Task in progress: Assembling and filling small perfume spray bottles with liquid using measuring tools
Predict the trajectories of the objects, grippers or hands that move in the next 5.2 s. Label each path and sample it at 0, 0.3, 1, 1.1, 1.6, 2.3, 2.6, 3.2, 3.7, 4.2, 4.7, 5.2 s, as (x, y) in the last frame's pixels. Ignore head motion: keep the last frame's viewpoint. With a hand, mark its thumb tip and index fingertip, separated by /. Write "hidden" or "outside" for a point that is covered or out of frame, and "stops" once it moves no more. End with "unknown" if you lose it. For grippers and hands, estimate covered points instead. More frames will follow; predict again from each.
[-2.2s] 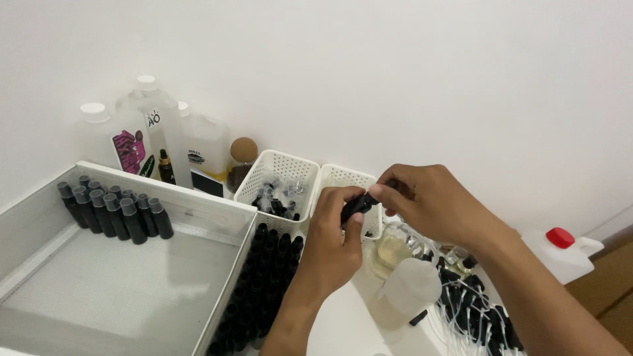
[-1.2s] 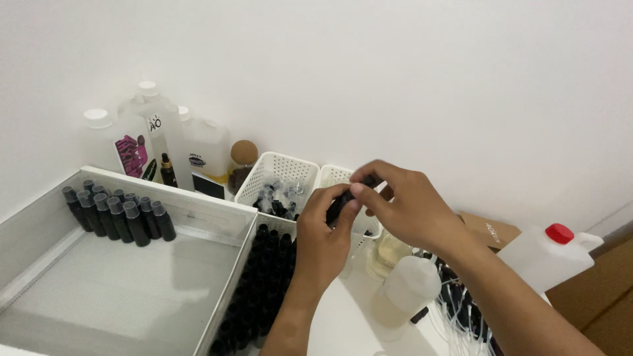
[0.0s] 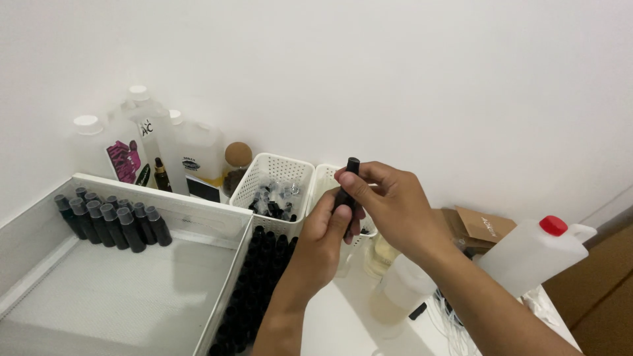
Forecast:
small black spray bottle: (346, 195) (354, 208) (346, 203) (346, 203) (355, 193) (424, 197) (446, 188) (436, 188) (426, 194) (402, 198) (413, 206) (322, 208)
small clear plastic cap: hidden hidden hidden hidden hidden hidden hidden hidden (340, 173) (400, 161) (417, 174) (318, 189)
left hand: (346, 204)/(360, 201) (348, 212)/(370, 208) (361, 208)/(346, 194) (360, 207)/(345, 197) (351, 202)/(357, 177) (286, 196)/(285, 186) (286, 199)/(285, 199) (282, 197)/(280, 192) (327, 166)/(322, 165) (376, 158)/(378, 146) (400, 153)/(418, 165) (301, 168)/(317, 166)
right hand: (340, 175)/(341, 194) (357, 185)/(328, 203) (340, 186)/(324, 196) (338, 186)/(322, 196) (361, 218)/(360, 171) (423, 228)/(407, 207) (440, 224)/(427, 198) (434, 222)/(417, 199) (424, 227)/(407, 202) (400, 226)/(383, 209) (393, 234)/(423, 221) (423, 232)/(432, 218)

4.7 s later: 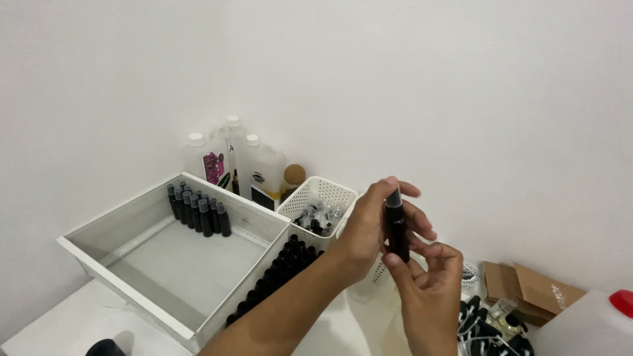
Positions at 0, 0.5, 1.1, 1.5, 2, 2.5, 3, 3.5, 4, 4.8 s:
small black spray bottle: (397, 227) (312, 213) (208, 217) (207, 220) (199, 218) (206, 220) stops
small clear plastic cap: (393, 196) (310, 197) (211, 209) (209, 209) stops
glass bottle of yellowish perfume: hidden hidden (408, 280) (408, 280) (408, 280) (408, 280) (408, 280) (408, 280) (408, 280) (415, 291)
left hand: (393, 180)/(418, 195) (311, 182)/(328, 184) (216, 219)/(214, 220) (206, 226)/(212, 222) (202, 217)/(201, 208) (260, 218)/(257, 216) (365, 301)/(356, 278) (359, 303)/(357, 289) stops
right hand: (393, 259)/(428, 253) (418, 261)/(433, 251) (470, 263)/(475, 255) (474, 262)/(477, 254) (479, 266)/(482, 258) (476, 262)/(482, 259) (488, 262)/(486, 257) (426, 281)/(436, 258) (421, 298)/(421, 255) (413, 313)/(452, 266)

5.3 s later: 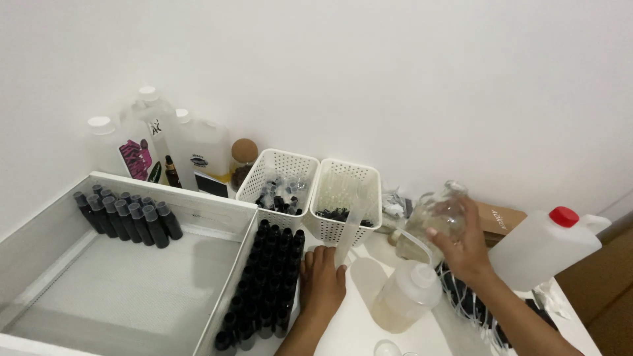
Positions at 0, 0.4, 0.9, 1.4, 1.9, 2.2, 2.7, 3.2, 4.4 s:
glass bottle of yellowish perfume: (432, 222) (424, 218) (404, 220) stops
right hand: (430, 229)/(449, 195) (420, 238)/(415, 192) (399, 241)/(383, 196) (401, 228)/(378, 197) (403, 240)/(385, 198) stops

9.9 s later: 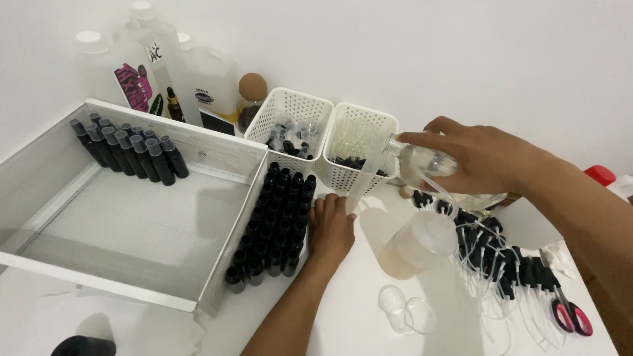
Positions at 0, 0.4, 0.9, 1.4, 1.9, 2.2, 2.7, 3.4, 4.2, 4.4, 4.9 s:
glass bottle of yellowish perfume: (426, 162) (421, 169) (420, 186) (406, 196) stops
plastic squeeze wash bottle: (418, 244) (418, 244) (418, 244) (418, 244) (418, 244) (419, 246) (446, 244) (436, 242) (440, 243) stops
clear plastic measuring cylinder: (366, 173) (366, 173) (366, 173) (366, 173) (366, 173) (370, 186) (372, 200) stops
left hand: (353, 216)/(345, 205) (353, 215)/(345, 201) (352, 215)/(345, 201) (352, 214)/(346, 202) (356, 220)/(347, 207) (358, 223)/(349, 205) (361, 229)/(354, 210) stops
right hand: (421, 184)/(399, 138) (419, 184)/(412, 135) (424, 196)/(435, 159) (414, 212)/(420, 167) (476, 231)/(485, 212) (408, 274)/(439, 233) (434, 263)/(457, 230) (427, 263)/(449, 242) (430, 264)/(459, 241) stops

